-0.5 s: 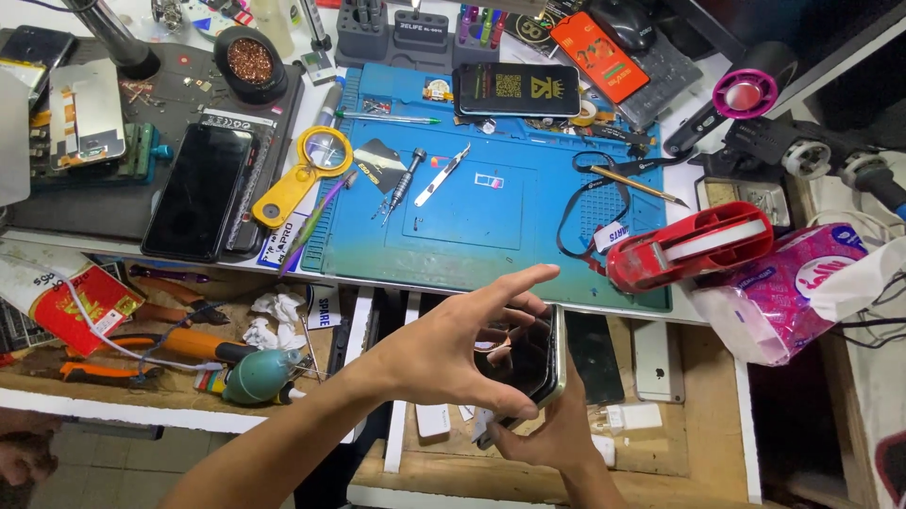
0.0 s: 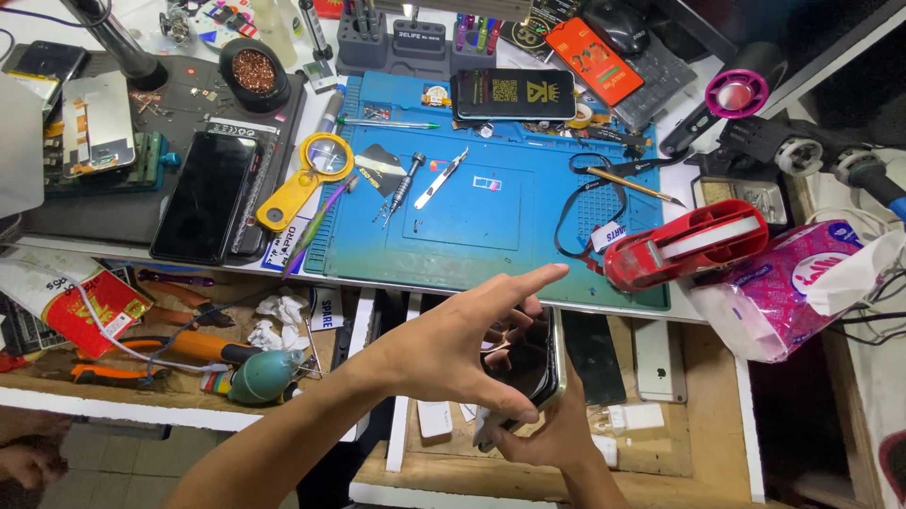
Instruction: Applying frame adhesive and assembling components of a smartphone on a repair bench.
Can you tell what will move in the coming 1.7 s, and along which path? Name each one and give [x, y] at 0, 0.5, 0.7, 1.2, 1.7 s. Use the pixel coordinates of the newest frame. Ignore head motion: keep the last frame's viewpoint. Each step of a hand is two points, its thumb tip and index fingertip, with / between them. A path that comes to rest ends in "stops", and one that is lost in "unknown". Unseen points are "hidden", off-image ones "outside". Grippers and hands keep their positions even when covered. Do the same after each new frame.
black smartphone with silver frame: [532, 370] [539, 372] [543, 371] [548, 368] [550, 359]
left hand: [530, 413]/[562, 269] [536, 417]/[582, 284] [544, 411]/[581, 303] [546, 411]/[574, 282] [551, 398]/[542, 276]
right hand: [491, 417]/[513, 333] [496, 420]/[515, 337] [498, 421]/[522, 331] [507, 416]/[528, 347] [519, 399]/[536, 314]

